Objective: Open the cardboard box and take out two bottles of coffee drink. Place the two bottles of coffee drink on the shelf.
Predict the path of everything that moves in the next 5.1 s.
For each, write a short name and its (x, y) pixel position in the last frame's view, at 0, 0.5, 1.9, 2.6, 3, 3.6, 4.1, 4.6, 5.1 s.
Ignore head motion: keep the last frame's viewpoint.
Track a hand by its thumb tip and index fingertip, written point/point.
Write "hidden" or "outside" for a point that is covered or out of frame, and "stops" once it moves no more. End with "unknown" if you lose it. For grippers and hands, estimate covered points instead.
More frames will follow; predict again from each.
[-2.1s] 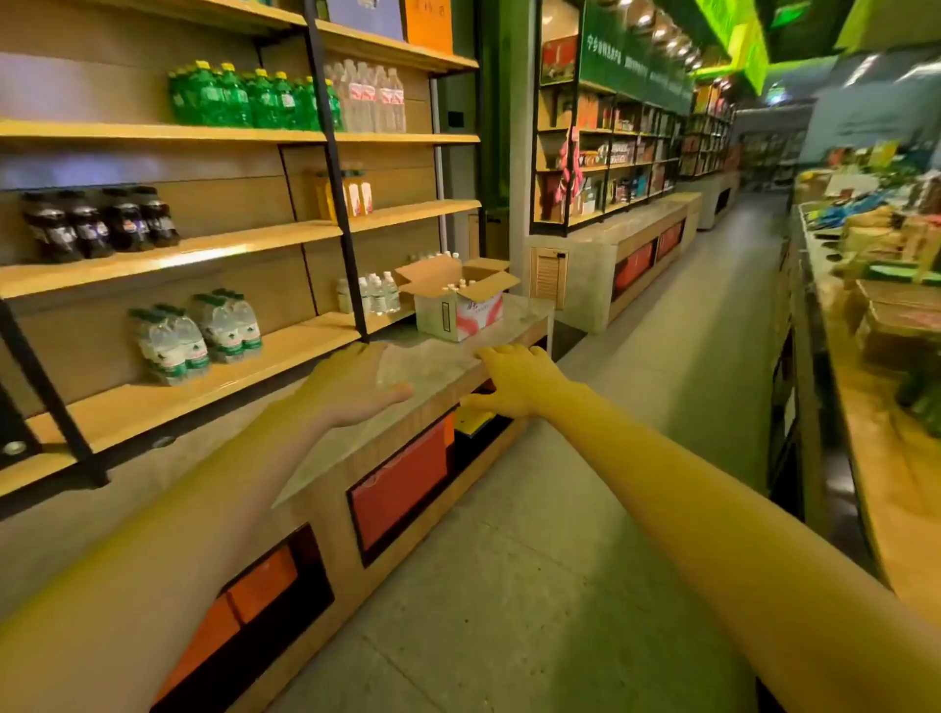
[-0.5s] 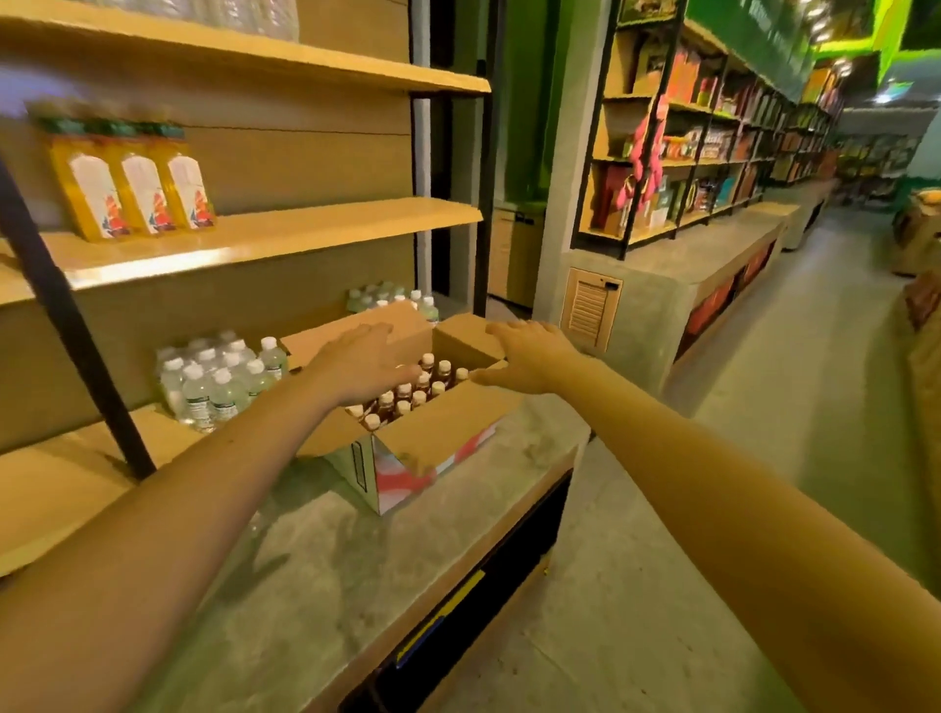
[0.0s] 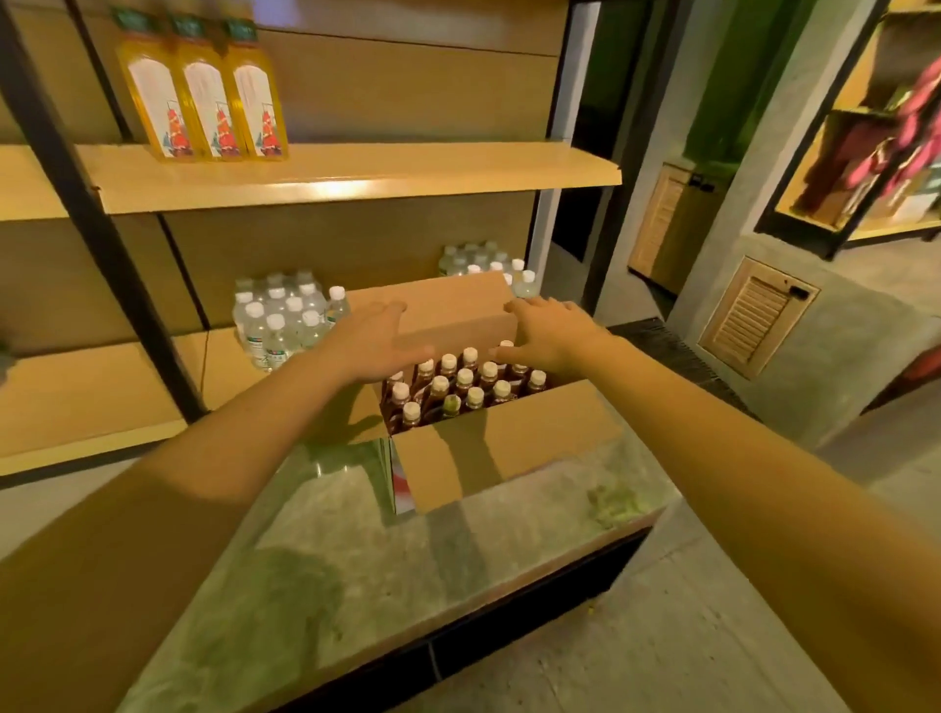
Nescafe coffee bottle: (412, 416) (412, 416) (410, 430) (411, 421) (408, 379) (402, 200) (406, 137) (382, 126) (377, 119)
Nescafe coffee bottle: (451, 407) (451, 407) (451, 419) (443, 419) (446, 377) (454, 205) (461, 136) (434, 121) (418, 119)
left hand: (437, 349)/(405, 300) (424, 330)/(399, 305) (425, 436)/(406, 426) (429, 420)/(410, 403) (425, 359)/(410, 351) (426, 156)/(412, 152) (429, 80)/(420, 83) (406, 84)/(395, 82) (403, 71)/(391, 67)
right hand: (486, 346)/(506, 302) (441, 327)/(448, 301) (445, 426)/(434, 412) (435, 424)/(427, 412) (441, 368)/(434, 355) (445, 166)/(444, 168) (453, 81)/(455, 91) (437, 78)/(439, 79) (416, 72)/(415, 72)

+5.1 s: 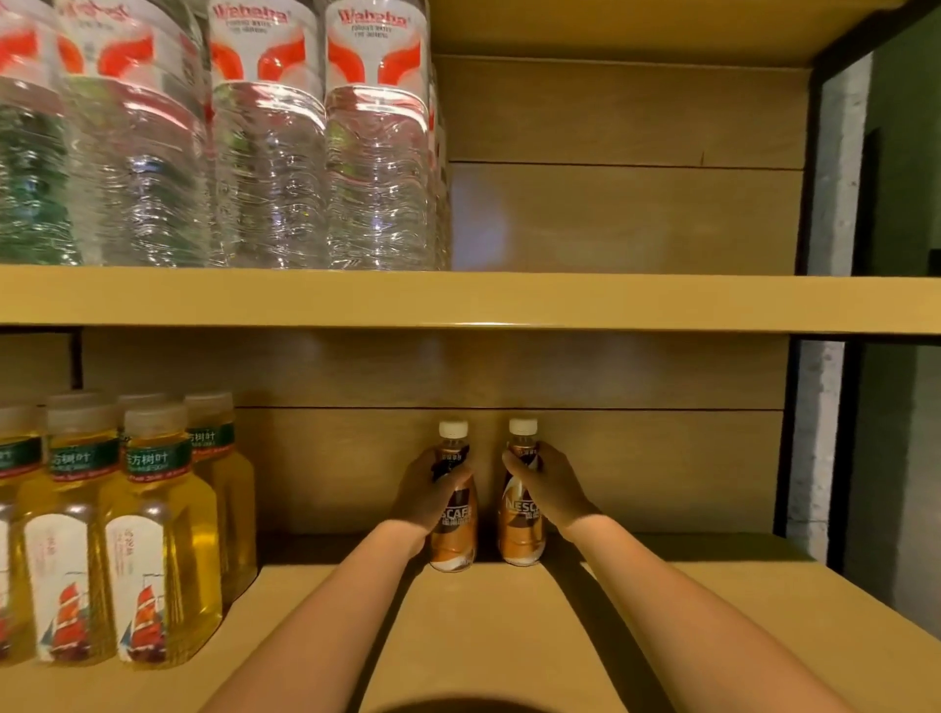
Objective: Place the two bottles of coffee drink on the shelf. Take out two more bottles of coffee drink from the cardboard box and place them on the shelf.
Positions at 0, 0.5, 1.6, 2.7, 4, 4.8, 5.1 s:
Nescafe coffee bottle: (453, 497) (449, 489) (456, 447) stops
Nescafe coffee bottle: (520, 494) (513, 488) (517, 457) stops
Nescafe coffee bottle: outside outside outside outside outside outside (415, 635)
Nescafe coffee bottle: outside outside outside outside outside outside (590, 631)
left hand: (475, 460)/(464, 446) (470, 458)/(461, 440) (400, 695)/(348, 567) outside outside outside (480, 606)/(427, 542)
right hand: (503, 454)/(506, 447) (487, 454)/(503, 445) (448, 692)/(493, 574) outside outside outside (522, 625)/(579, 563)

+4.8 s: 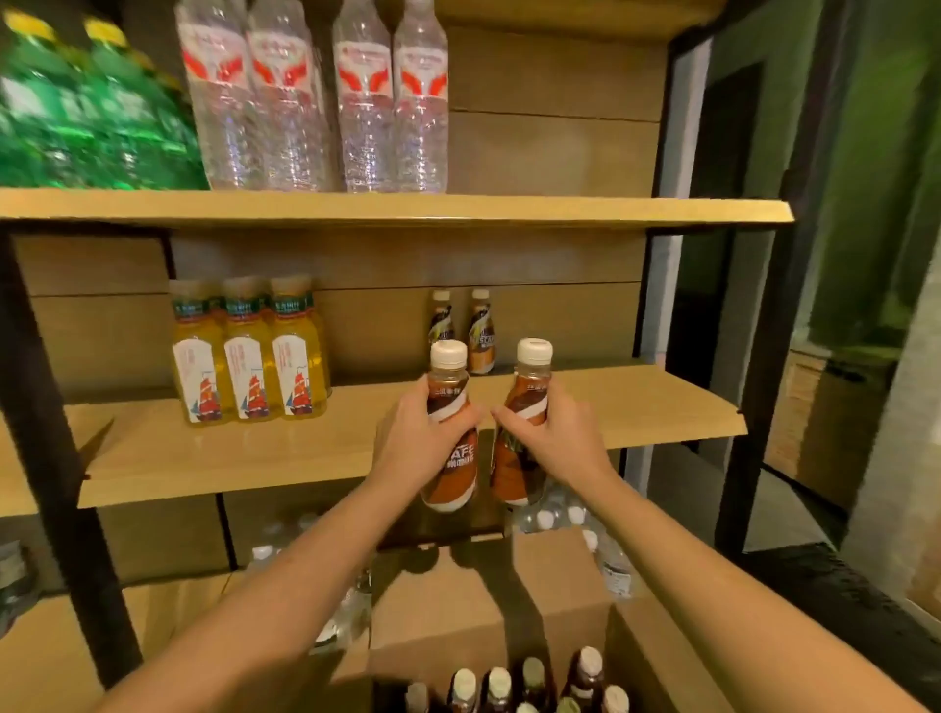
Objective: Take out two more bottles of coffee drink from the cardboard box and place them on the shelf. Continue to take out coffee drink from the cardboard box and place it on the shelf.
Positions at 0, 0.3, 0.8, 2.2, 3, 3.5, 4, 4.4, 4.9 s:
Nescafe coffee bottle: (448, 428) (457, 365) (444, 355) (451, 344) (447, 300) stops
Nescafe coffee bottle: (522, 423) (527, 369) (487, 358) (481, 359) (486, 336) stops
Nescafe coffee bottle: (418, 697) (418, 697) (418, 697) (418, 697) (418, 697) (418, 697) (418, 697) outside outside
left hand: (483, 404)/(459, 382) (486, 341)/(457, 328) (462, 337)/(441, 350) (456, 328)/(437, 340) (437, 431)/(396, 390) (443, 684)/(404, 620) outside outside outside/(404, 709)
right hand: (489, 408)/(514, 401) (503, 346)/(525, 332) (477, 333)/(495, 352) (469, 325)/(495, 313) (464, 420)/(484, 379) (433, 664)/(455, 599) outside outside/(464, 684) outside

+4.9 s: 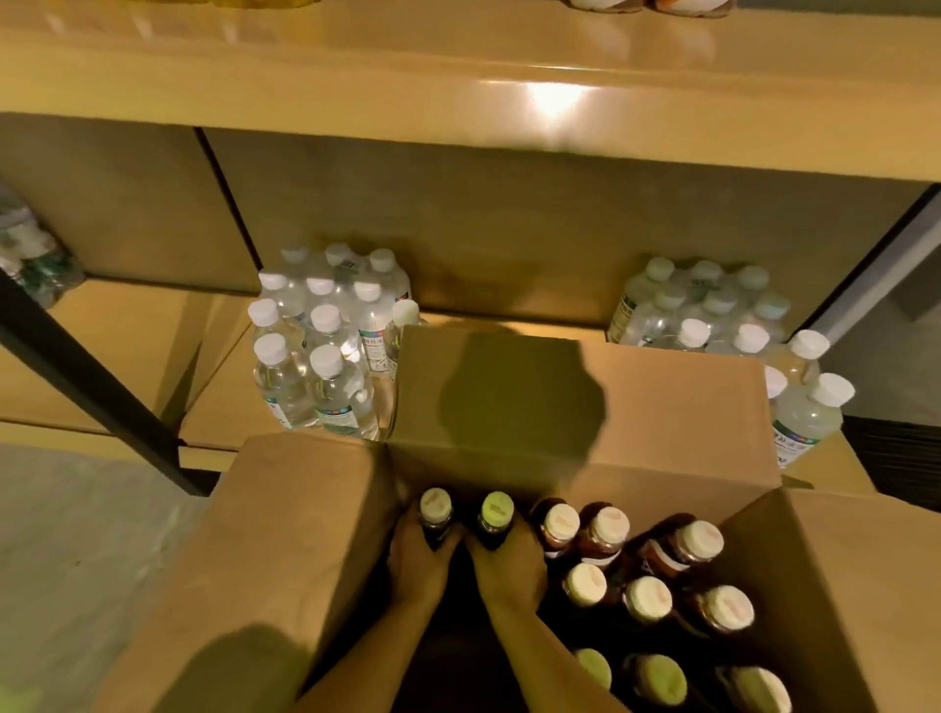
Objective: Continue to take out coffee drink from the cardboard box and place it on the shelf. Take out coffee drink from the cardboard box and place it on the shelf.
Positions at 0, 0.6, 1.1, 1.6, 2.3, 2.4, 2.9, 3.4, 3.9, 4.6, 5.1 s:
Nescafe coffee bottle: (435, 517) (420, 456) outside outside outside outside outside outside stops
Nescafe coffee bottle: (494, 520) (531, 493) outside outside outside outside outside stops
left hand: (462, 528)/(434, 499) (464, 446)/(434, 400) unknown
right hand: (462, 531)/(485, 517) (495, 479)/(526, 447) unknown

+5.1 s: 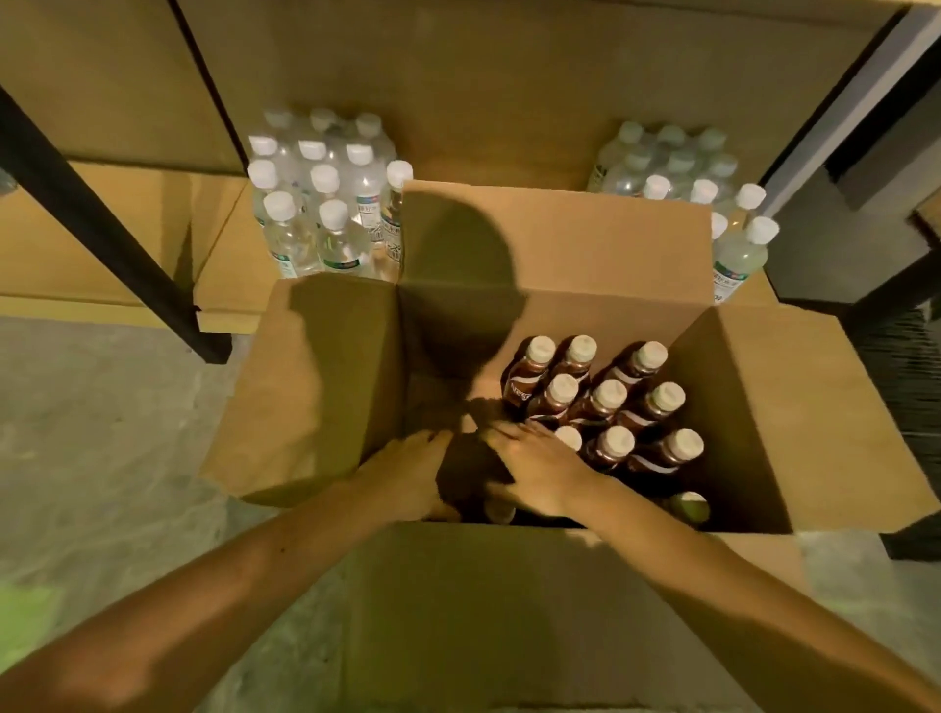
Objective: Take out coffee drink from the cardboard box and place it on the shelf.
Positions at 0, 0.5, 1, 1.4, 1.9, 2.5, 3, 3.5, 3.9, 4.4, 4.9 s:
Nescafe coffee bottle: (424, 499) (427, 495) (442, 468) (434, 437) (448, 311) outside outside outside outside outside outside
Nescafe coffee bottle: (500, 510) (507, 501) (480, 499) (483, 456) (529, 331) outside outside outside outside stops
left hand: (465, 515)/(454, 432) (408, 501)/(411, 488) (452, 492)/(431, 467) (463, 450)/(448, 435) (475, 280)/(466, 259) unknown
right hand: (481, 482)/(475, 421) (506, 501)/(504, 498) (488, 493)/(481, 489) (477, 483)/(475, 469) (531, 301)/(518, 276) outside outside outside outside outside (710, 53)/outside

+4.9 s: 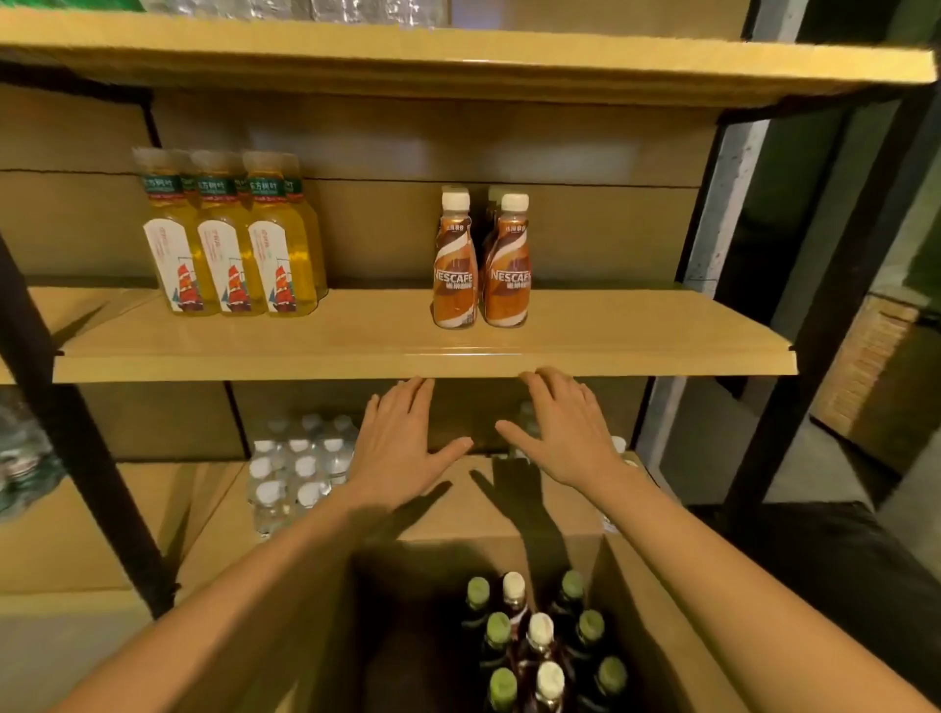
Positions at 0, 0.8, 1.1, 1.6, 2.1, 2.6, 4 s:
Nescafe coffee bottle: (476, 604) (476, 604) (478, 603) (480, 606) (478, 609) (461, 573) (451, 266)
Nescafe coffee bottle: (513, 597) (513, 597) (512, 597) (513, 598) (511, 607) (512, 579) (513, 257)
left hand: (470, 429)/(432, 368) (473, 604)/(450, 566) (483, 613)/(457, 589) (495, 611)/(472, 600) (490, 610)/(475, 601) (479, 568)/(461, 564) (479, 227)/(462, 224)
right hand: (496, 417)/(519, 370) (513, 586)/(531, 578) (505, 614)/(522, 602) (503, 621)/(523, 606) (504, 635)/(512, 610) (493, 590)/(499, 578) (495, 221)/(507, 222)

